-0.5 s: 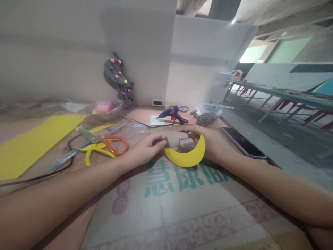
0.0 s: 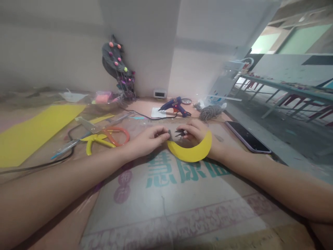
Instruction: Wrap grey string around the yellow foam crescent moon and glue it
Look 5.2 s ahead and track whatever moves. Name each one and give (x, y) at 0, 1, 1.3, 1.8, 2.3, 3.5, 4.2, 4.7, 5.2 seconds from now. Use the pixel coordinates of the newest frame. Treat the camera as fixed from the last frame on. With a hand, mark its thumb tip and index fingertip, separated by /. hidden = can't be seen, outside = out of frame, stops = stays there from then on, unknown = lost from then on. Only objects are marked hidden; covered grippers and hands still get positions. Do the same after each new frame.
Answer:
yellow foam crescent moon: (193, 154) (194, 159) (193, 160) (194, 159) (194, 161) (193, 162) (192, 165) (194, 163) (193, 170)
small metal thread snips: (182, 133) (178, 138) (178, 139) (179, 136) (178, 138) stops
right hand: (182, 136)/(177, 130) (180, 141)/(174, 135) (179, 142)/(174, 136) (181, 139)/(175, 135) (181, 139)/(174, 136) (182, 139)/(175, 135) (182, 140)/(175, 138) stops

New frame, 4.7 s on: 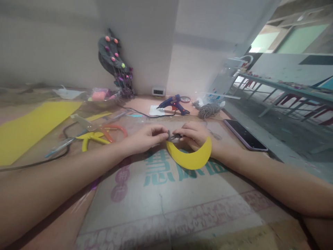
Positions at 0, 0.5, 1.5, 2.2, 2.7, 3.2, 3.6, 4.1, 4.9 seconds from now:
yellow foam crescent moon: (192, 161) (191, 168) (192, 170) (188, 172) (163, 170) (159, 169) (175, 168) (174, 172) (195, 158)

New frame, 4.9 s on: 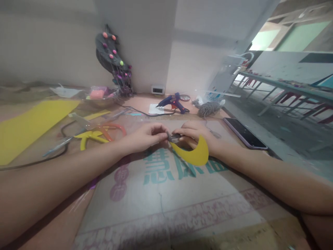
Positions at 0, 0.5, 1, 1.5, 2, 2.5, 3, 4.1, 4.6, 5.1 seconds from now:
yellow foam crescent moon: (195, 157) (194, 158) (195, 154) (188, 166) (188, 166) (182, 170) (182, 170) (179, 171) (177, 168) (171, 140)
small metal thread snips: (176, 136) (176, 136) (178, 132) (177, 131) (177, 128) (179, 127) (177, 128) (178, 127) (184, 121) (196, 126)
short piece of grey string: (171, 139) (170, 139) (170, 138) (177, 143) (177, 143) (176, 142) (180, 144) (176, 146) (171, 142) (158, 126)
left hand: (169, 136)/(169, 137) (170, 135)/(169, 137) (170, 135)/(168, 138) (171, 136)/(172, 134) (167, 129)/(163, 136) (176, 152)/(177, 140) (172, 166)/(185, 141) (171, 168)/(186, 141) (170, 140)/(175, 137) (161, 122)/(162, 120)
right hand: (180, 138)/(173, 134) (179, 139)/(172, 135) (180, 136)/(174, 131) (180, 134)/(173, 128) (180, 132)/(174, 125) (181, 128)/(174, 121) (180, 130)/(174, 123) (181, 128)/(175, 122) (185, 123)/(178, 114) (187, 121)/(183, 120)

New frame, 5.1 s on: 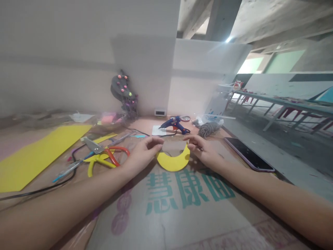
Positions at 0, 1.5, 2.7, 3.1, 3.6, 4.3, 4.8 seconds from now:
yellow foam crescent moon: (173, 163) (172, 173) (167, 185) (167, 188) (168, 189) (170, 192) (171, 193)
small metal thread snips: (196, 148) (200, 155) (187, 158) (186, 160) stops
short piece of grey string: (160, 149) (172, 152) (172, 163) (172, 165) (172, 166) stops
left hand: (163, 145)/(164, 143) (163, 145)/(166, 145) (170, 153)/(169, 160) (172, 157)/(169, 163) stops
right hand: (187, 144)/(183, 143) (187, 150)/(182, 148) (177, 160)/(179, 165) (177, 163)/(178, 167) stops

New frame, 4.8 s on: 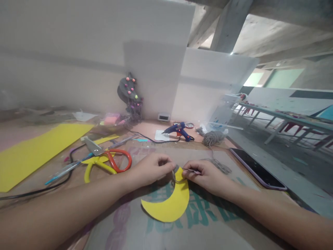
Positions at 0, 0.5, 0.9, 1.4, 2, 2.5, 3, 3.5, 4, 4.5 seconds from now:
yellow foam crescent moon: (174, 208) (171, 202) (169, 206) (168, 204) (164, 204) (161, 204) (158, 202) (159, 201) stops
small metal thread snips: (193, 172) (194, 169) (193, 171) (193, 171) (193, 174) (195, 169) (188, 161) (186, 164) stops
right hand: (182, 173)/(182, 177) (182, 171)/(183, 176) (182, 174)/(181, 177) (182, 173)/(181, 177) (184, 177)/(182, 178) (185, 171)/(183, 170) (191, 164)/(184, 162) (191, 167)/(185, 163) stops

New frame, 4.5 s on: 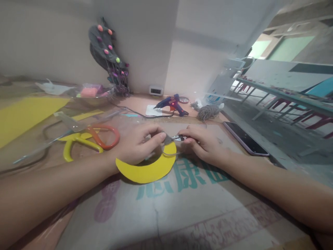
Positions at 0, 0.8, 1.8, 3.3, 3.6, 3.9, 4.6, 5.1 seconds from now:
yellow foam crescent moon: (151, 172) (151, 172) (158, 174) (154, 179) (154, 179) (154, 178) stops
left hand: (166, 135)/(163, 143) (166, 135)/(164, 143) (173, 144)/(172, 144) (170, 147)/(167, 147) (170, 146)/(167, 147) (170, 146)/(168, 147) (172, 146)/(170, 146) (171, 146)/(170, 146)

